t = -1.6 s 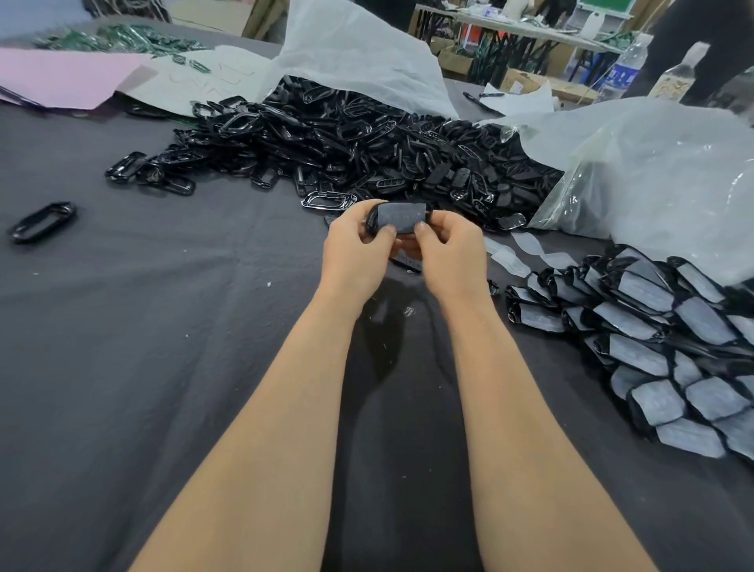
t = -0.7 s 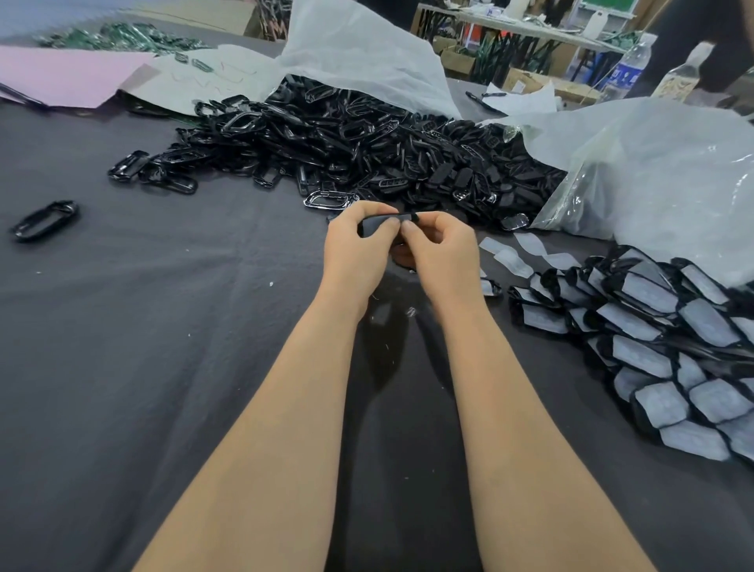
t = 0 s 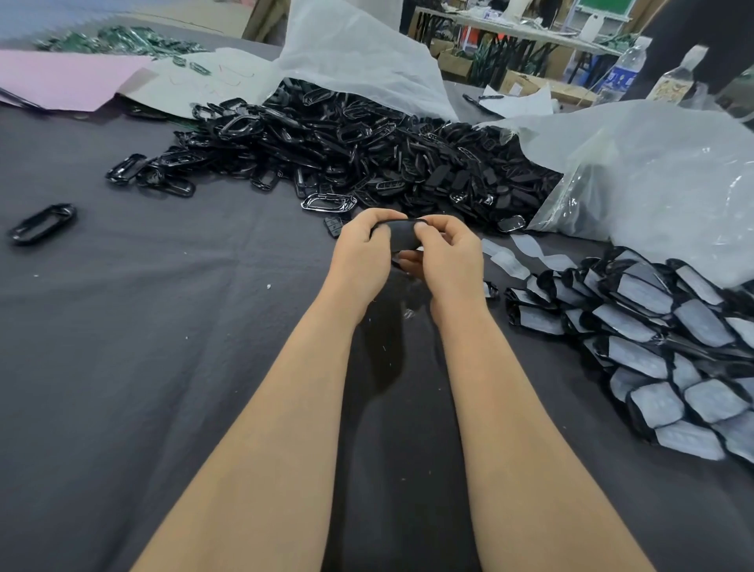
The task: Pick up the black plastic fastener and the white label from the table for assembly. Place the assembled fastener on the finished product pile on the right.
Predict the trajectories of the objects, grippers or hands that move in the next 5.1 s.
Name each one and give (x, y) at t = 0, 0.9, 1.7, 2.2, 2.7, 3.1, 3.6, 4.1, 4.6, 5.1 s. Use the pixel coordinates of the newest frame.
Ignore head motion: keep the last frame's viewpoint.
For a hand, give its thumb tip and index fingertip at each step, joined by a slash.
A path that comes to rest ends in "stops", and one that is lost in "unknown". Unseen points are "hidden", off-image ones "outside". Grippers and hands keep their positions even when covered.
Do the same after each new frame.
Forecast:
black fastener with white label: (399, 233) (400, 231) (401, 219) (644, 261) (647, 264) hidden hidden hidden hidden hidden
black oval plastic fastener: (329, 203) (329, 203) (329, 203) (329, 203) (329, 203) (314, 193) (296, 181) (378, 192) (349, 193) (367, 208)
small black plastic insert: hidden hidden hidden hidden hidden hidden hidden hidden (405, 221) (425, 196)
left hand: (381, 226)/(407, 216) (388, 234)/(388, 218) (390, 227)/(391, 203) (626, 245)/(619, 240) (620, 244)/(604, 226) (350, 188)/(360, 174) (295, 177)/(294, 163) (376, 183)/(378, 173) (329, 193)/(324, 187) (341, 212)/(343, 200)
right hand: (419, 226)/(414, 223) (416, 231)/(419, 226) (409, 227)/(421, 215) (682, 264)/(688, 261) (689, 276)/(703, 255) (402, 214)/(395, 205) (352, 189)/(345, 188) (402, 186)/(387, 172) (403, 223)/(413, 216) (426, 201)/(424, 197)

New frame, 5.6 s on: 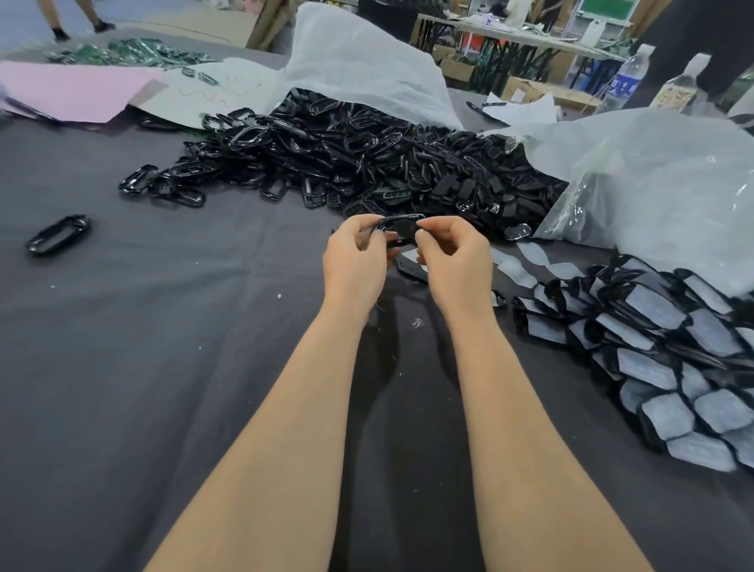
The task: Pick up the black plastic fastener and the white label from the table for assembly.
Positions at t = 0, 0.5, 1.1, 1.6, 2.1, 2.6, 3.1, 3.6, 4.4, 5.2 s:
black oval plastic fastener: (392, 229) (402, 236) (405, 237) (358, 211) (373, 220) (378, 222) (378, 223) (381, 224) (392, 226) (423, 228)
small black plastic insert: (404, 226) (405, 236) (408, 237) (361, 211) (376, 220) (381, 222) (381, 223) (383, 224) hidden hidden
translucent white label: hidden hidden hidden (419, 256) (436, 250) (429, 228) (449, 221) (434, 232) (415, 222) (427, 229)
left hand: (376, 231)/(386, 216) (396, 233)/(394, 227) (391, 235)/(396, 223) (342, 220)/(338, 207) (359, 222)/(356, 209) (365, 223)/(365, 211) (364, 223)/(364, 212) (368, 224)/(370, 213) (377, 230)/(380, 213) (407, 234)/(414, 215)
right hand: (419, 233)/(416, 226) (420, 231)/(417, 215) (428, 229)/(433, 226) (433, 245)/(414, 234) (448, 238)/(449, 226) (449, 230)/(444, 223) (448, 231)/(461, 220) (443, 228)/(442, 212) (431, 217)/(432, 214) (444, 223)/(462, 211)

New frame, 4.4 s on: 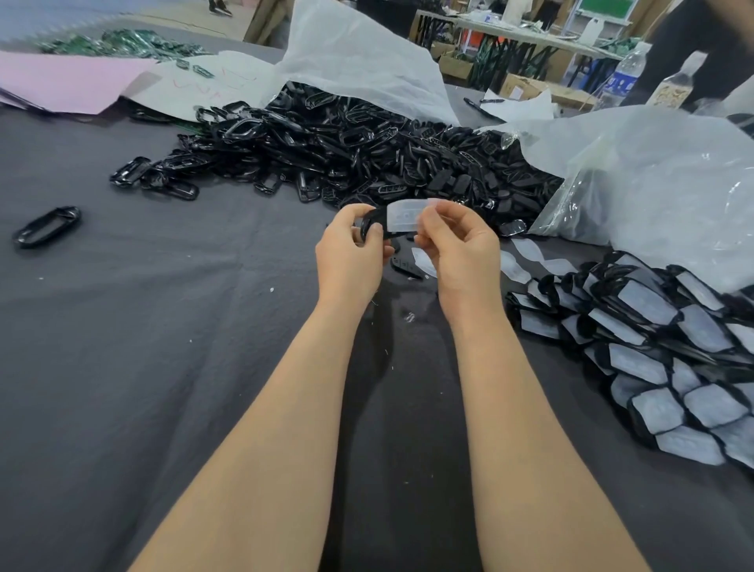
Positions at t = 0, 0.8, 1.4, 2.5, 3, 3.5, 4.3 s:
black oval plastic fastener: (386, 221) (418, 222) (410, 228) (409, 227) (409, 227) (403, 230) (398, 228)
left hand: (371, 223)/(374, 206) (400, 228)/(407, 208) (400, 228)/(402, 217) (401, 227)/(398, 214) (397, 229)/(403, 214) (399, 231)/(402, 226) (392, 225)/(396, 218)
right hand: (425, 211)/(425, 208) (438, 217)/(456, 205) (427, 219)/(429, 211) (426, 217)/(423, 223) stops

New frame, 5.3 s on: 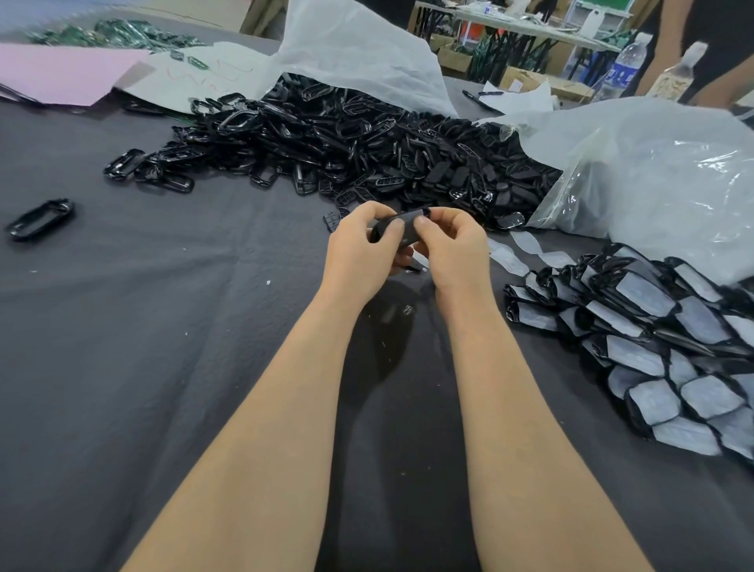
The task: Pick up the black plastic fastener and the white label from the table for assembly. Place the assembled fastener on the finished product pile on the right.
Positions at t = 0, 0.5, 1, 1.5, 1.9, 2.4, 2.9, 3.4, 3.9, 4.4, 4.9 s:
black oval plastic fastener: (399, 226) (404, 230) (403, 227) (398, 218) (402, 220) (530, 216) (647, 280) hidden hidden hidden hidden
translucent white label: (402, 226) (406, 230) (406, 226) (402, 217) (406, 220) (530, 216) (646, 282) hidden hidden hidden hidden
black oval plastic fastener: hidden hidden hidden hidden hidden hidden hidden hidden hidden (304, 199) (375, 198)
left hand: (400, 216)/(406, 217) (399, 223)/(407, 225) (399, 225)/(397, 219) (394, 220)/(390, 211) (382, 225)/(397, 208) (500, 215)/(508, 206) (626, 269)/(615, 250) (479, 185)/(483, 172) (253, 177)/(252, 163) (267, 176)/(265, 163) (354, 188)/(346, 174)
right hand: (416, 220)/(419, 213) (421, 218)/(420, 218) (423, 216)/(421, 222) (408, 222)/(416, 219) (418, 228)/(413, 225) (540, 214)/(547, 217) (677, 289)/(693, 287) (517, 212)/(508, 203) (300, 205)/(294, 193) (315, 202)/(316, 188) (389, 216)/(400, 205)

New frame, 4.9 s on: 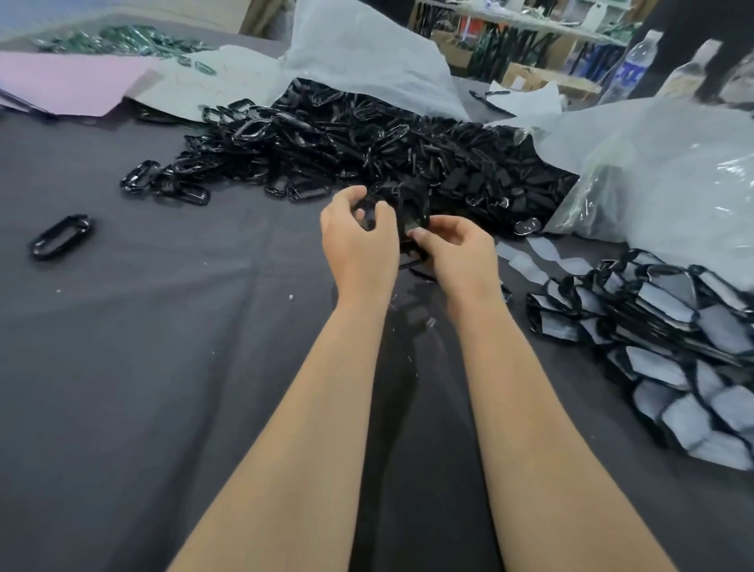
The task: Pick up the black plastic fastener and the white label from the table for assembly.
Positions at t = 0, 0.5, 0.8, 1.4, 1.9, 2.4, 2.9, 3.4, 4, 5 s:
black oval plastic fastener: (397, 210) (356, 214) (324, 194) (389, 213) (396, 223) (380, 217) (395, 221) (411, 223) (414, 228) (417, 221)
small black plastic insert: (422, 275) (422, 275) (415, 268) (431, 245) (426, 240) (436, 224) (406, 230) (415, 228) (417, 230) (419, 223)
left hand: (376, 201)/(367, 186) (352, 218)/(349, 219) (312, 193)/(314, 200) (373, 210)/(382, 207) (410, 216)/(393, 191) (367, 217)/(367, 205) (373, 216)/(392, 202) (401, 223)/(404, 208) (404, 224)/(405, 211) (385, 209)/(412, 203)
right hand: (410, 228)/(422, 217) (443, 235)/(432, 228) (415, 262)/(423, 255) (438, 229)/(424, 221) (421, 235)/(416, 224) (440, 231)/(437, 202) (423, 229)/(421, 222) (430, 221)/(447, 217) (430, 223)/(431, 232) (430, 218)/(438, 234)

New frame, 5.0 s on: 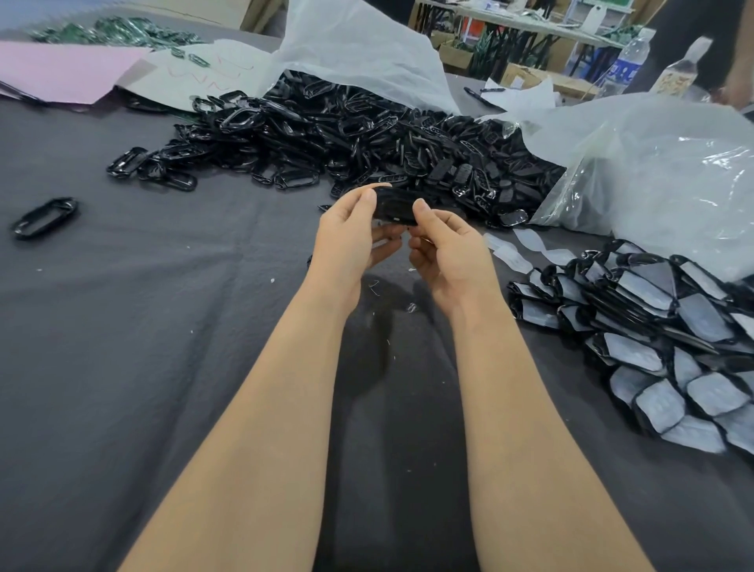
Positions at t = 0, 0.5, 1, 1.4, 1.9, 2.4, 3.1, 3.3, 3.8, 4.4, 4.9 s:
black oval plastic fastener: (398, 205) (402, 207) (398, 214) (374, 206) (364, 202) (366, 200) (368, 200) (367, 200) (368, 200) (368, 202) (374, 204)
small black plastic insert: (398, 206) (402, 208) (400, 215) (376, 206) (367, 202) (370, 200) (371, 200) (371, 200) (372, 200) (372, 202) (376, 204)
translucent white label: hidden hidden hidden (439, 255) (443, 221) (417, 220) (424, 204) (423, 200) (429, 207) (442, 210) (412, 189)
left hand: (366, 194)/(392, 187) (375, 196)/(397, 189) (382, 210)/(390, 200) (363, 207)/(369, 199) (355, 204)/(356, 191) (356, 203)/(357, 191) (356, 202)/(357, 189) (357, 201)/(358, 189) (356, 202)/(359, 191) (357, 204)/(360, 191) (363, 205)/(362, 186)
right hand: (411, 203)/(418, 218) (414, 204)/(417, 222) (419, 210)/(422, 210) (467, 223)/(462, 220) (445, 220)/(447, 220) (423, 208)/(425, 209) (432, 212)/(442, 195) (428, 211)/(427, 205) (428, 206)/(424, 199) (436, 220)/(455, 208) (423, 198)/(430, 189)

